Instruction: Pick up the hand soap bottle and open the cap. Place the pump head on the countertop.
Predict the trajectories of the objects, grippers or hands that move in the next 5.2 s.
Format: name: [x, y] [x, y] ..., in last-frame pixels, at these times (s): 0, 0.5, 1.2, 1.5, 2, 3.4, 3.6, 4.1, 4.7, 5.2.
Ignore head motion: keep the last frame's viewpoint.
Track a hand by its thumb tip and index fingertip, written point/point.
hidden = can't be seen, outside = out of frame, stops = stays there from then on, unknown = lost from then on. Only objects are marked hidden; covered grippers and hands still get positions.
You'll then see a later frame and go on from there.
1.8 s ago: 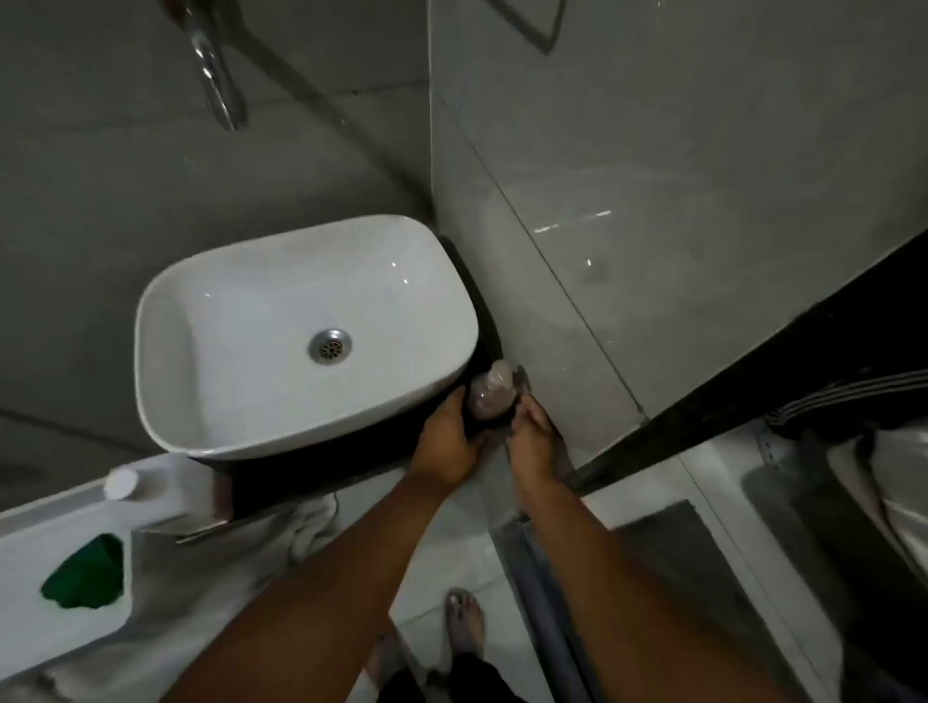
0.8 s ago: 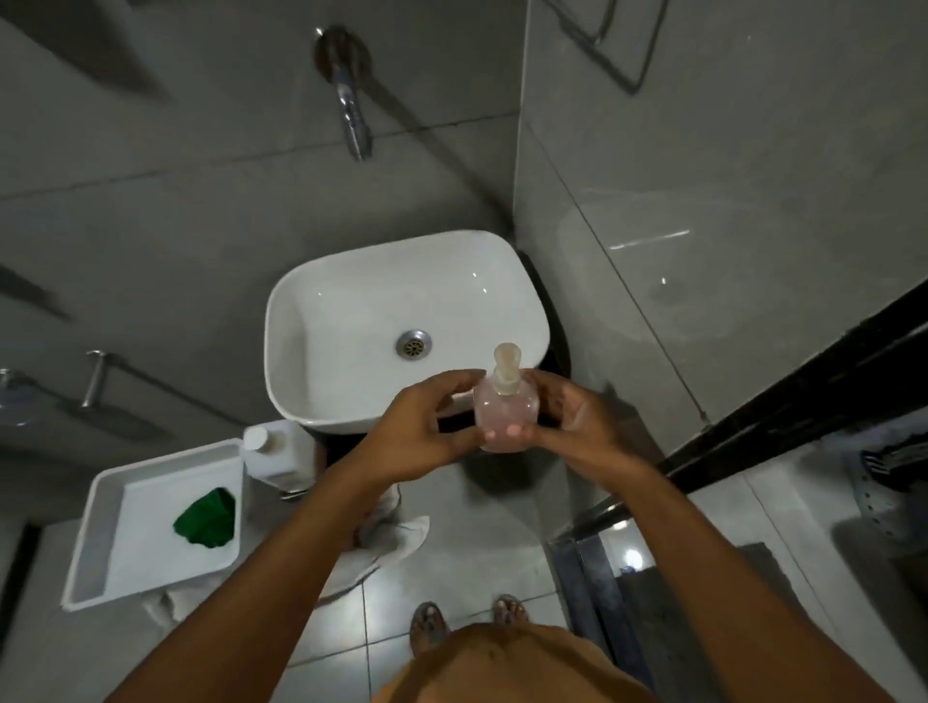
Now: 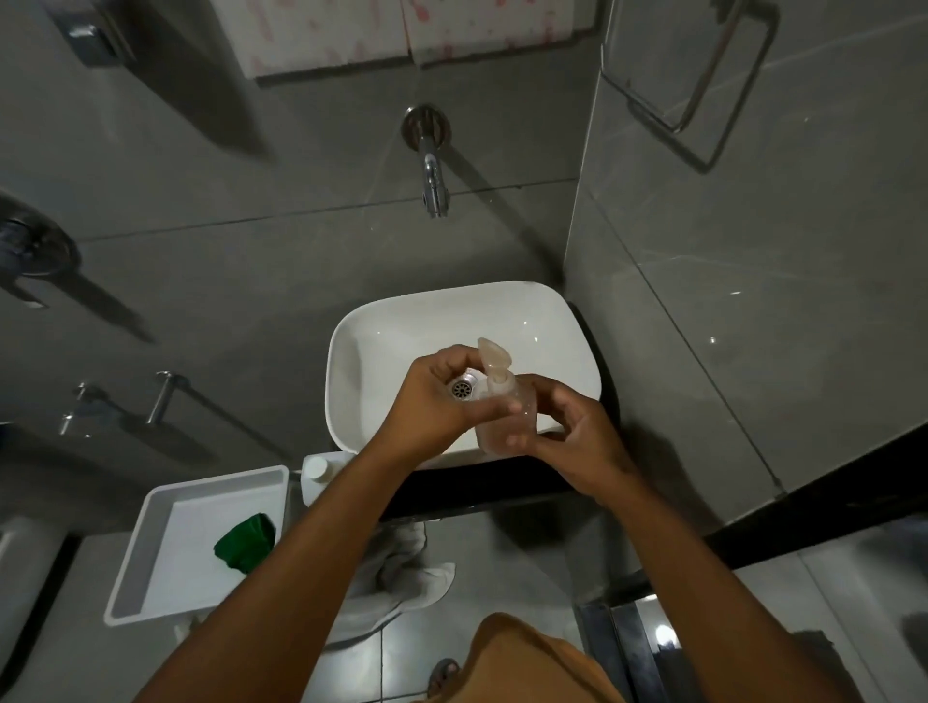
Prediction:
clear pink hand soap bottle: [506, 423] [512, 427] [510, 426] [527, 430] [583, 457] stops
pump head with dip tube: [497, 367] [506, 376] [482, 354] [399, 322] [438, 500] [444, 493] stops
left hand: [511, 400]/[505, 367] [516, 406]/[516, 367] [513, 380]/[495, 357] [420, 337]/[415, 334] [454, 499]/[455, 498] [466, 492]/[455, 503] [535, 498]/[517, 470] [581, 477]/[577, 449] [586, 473]/[574, 448] [546, 520]/[519, 495]
right hand: [503, 434]/[513, 379] [507, 444]/[518, 386] [505, 444]/[517, 385] [523, 448]/[536, 390] [585, 485]/[594, 427] [586, 481]/[591, 422] [589, 489]/[590, 432] [591, 486]/[604, 437] [603, 478]/[609, 438] [596, 507]/[612, 482]

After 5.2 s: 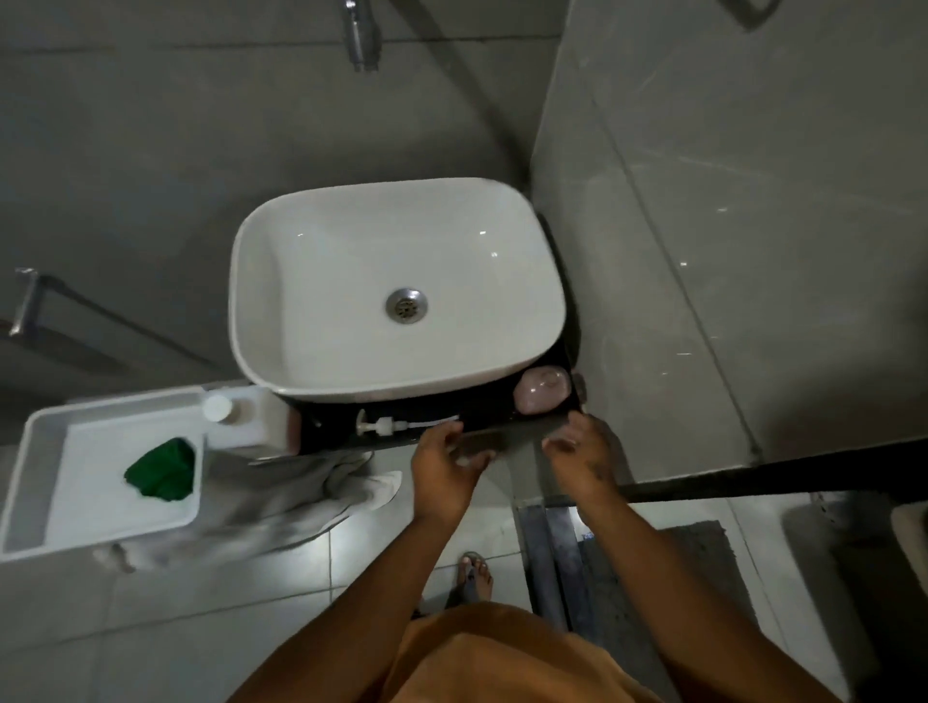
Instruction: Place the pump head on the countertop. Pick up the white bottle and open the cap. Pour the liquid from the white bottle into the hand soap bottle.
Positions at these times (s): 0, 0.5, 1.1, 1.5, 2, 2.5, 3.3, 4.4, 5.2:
white plastic refill bottle: [252, 422] [234, 432] [208, 439] [209, 390] [221, 380] [213, 398] [169, 454] [221, 425] [300, 412]
small white screw cap: [219, 407] [218, 410] [196, 397] [142, 333] [144, 309] [118, 293] [310, 453] [311, 445] [311, 445]
left hand: [491, 457]/[464, 431] [260, 478]/[219, 424] [240, 463]/[204, 403] [236, 411]/[200, 332] [248, 408]/[215, 325] [245, 415]/[210, 338] [194, 480]/[156, 412] [246, 461]/[222, 391] [309, 451]/[294, 371]
right hand: [544, 443]/[563, 417] [283, 427]/[285, 422] [191, 373]/[212, 373] [201, 344]/[145, 332] [133, 323]/[161, 274] [114, 363]/[151, 268] [322, 467]/[326, 439] [502, 416]/[566, 400] [512, 419]/[551, 383]

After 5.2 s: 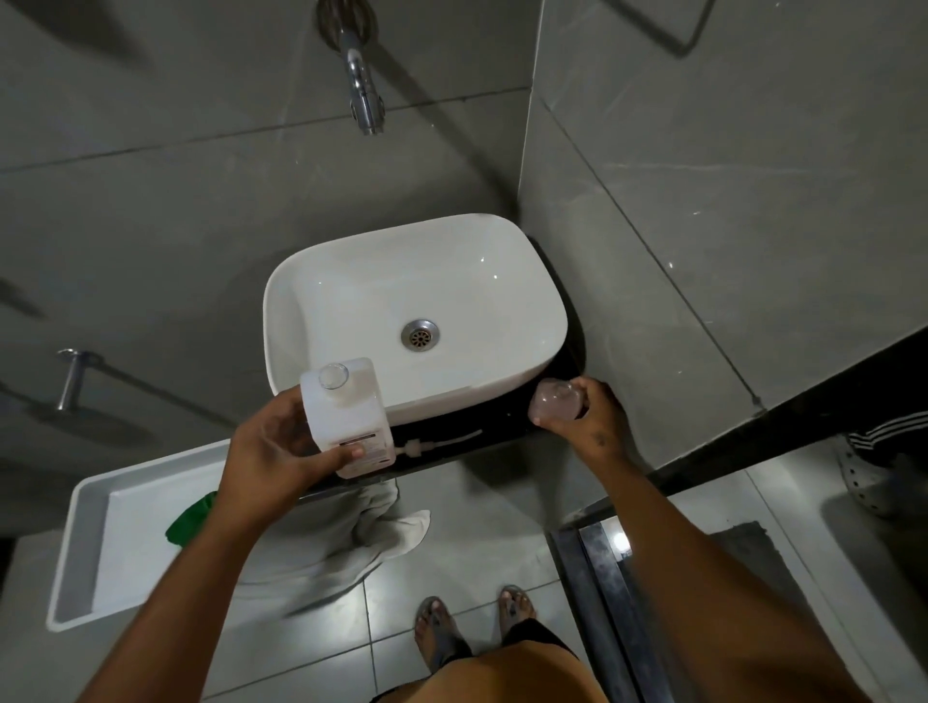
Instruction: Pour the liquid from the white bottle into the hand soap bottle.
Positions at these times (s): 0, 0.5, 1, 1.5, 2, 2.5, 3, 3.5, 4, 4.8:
clear pink hand soap bottle: [555, 404] [515, 401] [456, 398] [436, 391] [436, 394] [436, 388] [434, 383] [426, 380] [421, 380] [417, 380]
white plastic refill bottle: [348, 419] [345, 380] [312, 357] [300, 362] [300, 363] [299, 356] [302, 353] [300, 350] [291, 348] [284, 345]
left hand: [356, 460]/[335, 390] [348, 428]/[331, 339] [314, 417]/[306, 294] [294, 425]/[297, 295] [290, 425]/[298, 294] [286, 417]/[297, 287] [284, 415]/[303, 291] [275, 411]/[299, 290] [265, 414]/[291, 288] [261, 406]/[283, 277]
right hand: [534, 423]/[565, 385] [499, 433]/[511, 352] [450, 442]/[453, 347] [426, 438]/[432, 342] [423, 440]/[431, 345] [421, 434]/[429, 339] [421, 431]/[428, 337] [415, 430]/[420, 337] stops

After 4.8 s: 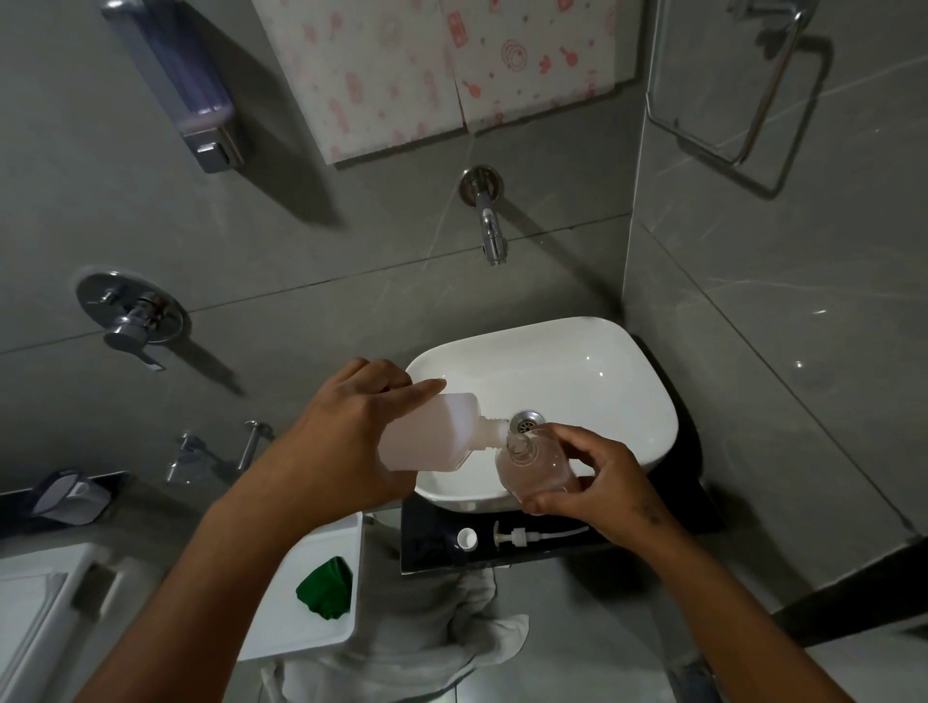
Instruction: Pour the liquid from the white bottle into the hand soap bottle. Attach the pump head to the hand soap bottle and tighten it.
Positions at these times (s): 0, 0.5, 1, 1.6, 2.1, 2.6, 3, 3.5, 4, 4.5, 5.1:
clear pink hand soap bottle: [534, 468] [534, 469] [535, 470] [535, 473] [535, 475] [535, 475] [537, 477] [534, 478] [574, 486] [602, 505] [583, 506]
white plastic refill bottle: [432, 432] [429, 432] [430, 433] [434, 436] [432, 442] [434, 440] [439, 441] [445, 451] [384, 491] [361, 528] [377, 519]
left hand: [412, 479]/[436, 381] [405, 480]/[431, 383] [407, 482]/[433, 385] [410, 485]/[434, 386] [403, 491]/[432, 393] [404, 491]/[432, 394] [409, 487]/[437, 393] [421, 493]/[443, 397] [392, 527]/[382, 459] [379, 560]/[380, 506] [404, 570]/[376, 532]
right hand: [524, 509]/[532, 431] [523, 514]/[533, 433] [525, 514]/[535, 432] [528, 514]/[535, 436] [529, 521]/[534, 442] [528, 521]/[533, 441] [528, 520]/[531, 445] [525, 527]/[532, 446] [560, 530]/[568, 448] [598, 561]/[598, 473] [581, 552]/[580, 475]

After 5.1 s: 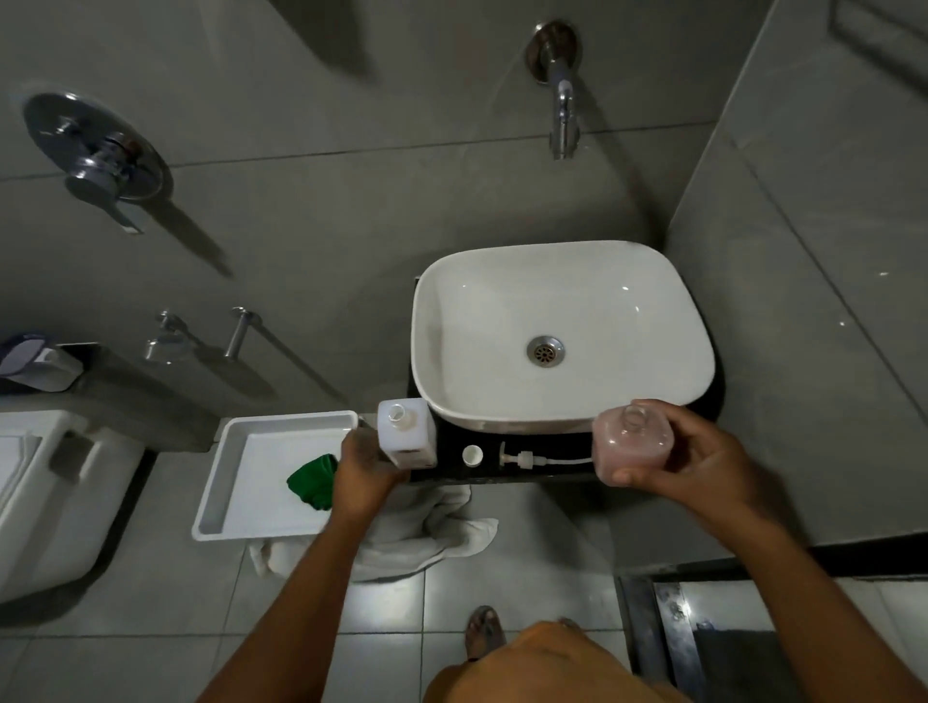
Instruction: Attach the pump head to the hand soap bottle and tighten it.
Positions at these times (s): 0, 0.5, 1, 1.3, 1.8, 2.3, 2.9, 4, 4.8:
clear pink hand soap bottle: [631, 445] [668, 452] [684, 443] [661, 449] [594, 448] [612, 448] [612, 440] [610, 425] [605, 424]
pump head with dip tube: [525, 459] [526, 457] [533, 469] [506, 440] [594, 348] [622, 369] [605, 384] [610, 375] [607, 372]
white plastic refill bottle: [407, 433] [451, 435] stops
left hand: [412, 479]/[385, 440] [538, 452]/[534, 471] [542, 470]/[535, 470] [520, 449]/[515, 448] [616, 374]/[603, 338] [632, 398]/[623, 366] [623, 406]/[617, 377] [630, 396]/[613, 361] [614, 392]/[619, 362]
right hand: [624, 491]/[630, 413] [654, 494]/[669, 423] [670, 487]/[684, 412] [649, 491]/[655, 411] [585, 482]/[597, 420] [590, 479]/[602, 408] [593, 473]/[602, 395] [592, 456]/[599, 382] [590, 453]/[593, 383]

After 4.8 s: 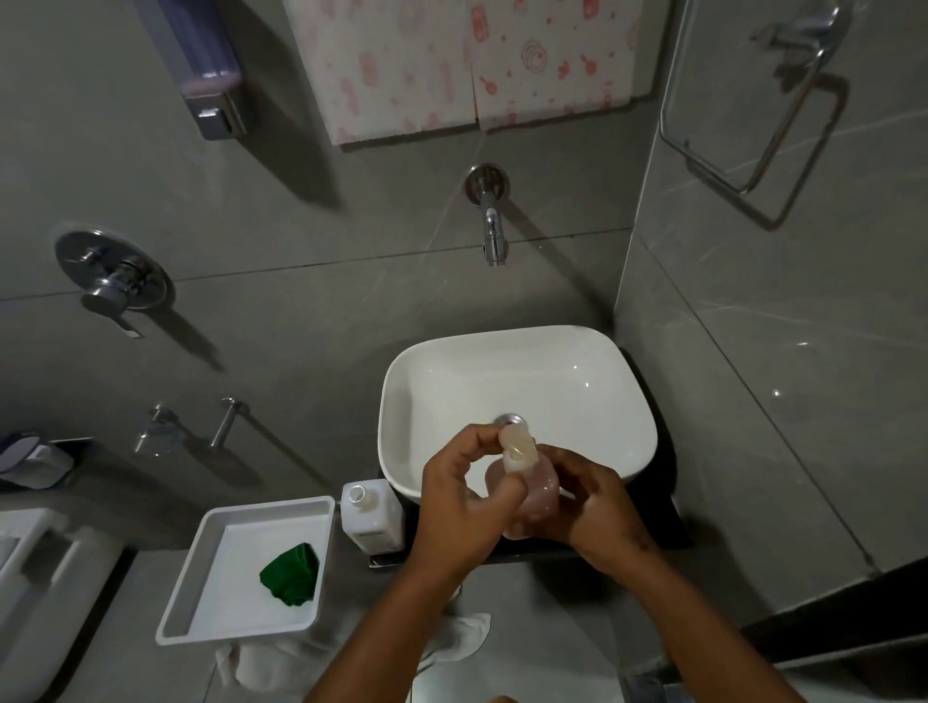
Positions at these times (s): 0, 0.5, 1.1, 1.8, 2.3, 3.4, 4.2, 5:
clear pink hand soap bottle: [526, 494] [524, 500] [521, 495] [518, 486] [516, 492] [515, 491] [529, 494] [645, 518]
pump head with dip tube: [518, 446] [509, 446] [516, 446] [515, 430] [505, 437] [503, 445] [529, 447] [646, 493]
left hand: [519, 464]/[522, 437] [533, 470]/[514, 440] [532, 468]/[515, 433] [517, 459]/[497, 409] [532, 466]/[511, 414] [486, 460]/[502, 415] [498, 521]/[495, 458] [647, 541]/[636, 498]
right hand: [513, 523]/[516, 457] [510, 530]/[515, 457] [509, 525]/[514, 453] [505, 512]/[512, 444] [504, 519]/[509, 450] [499, 519]/[512, 447] [515, 529]/[528, 454] [643, 539]/[667, 489]

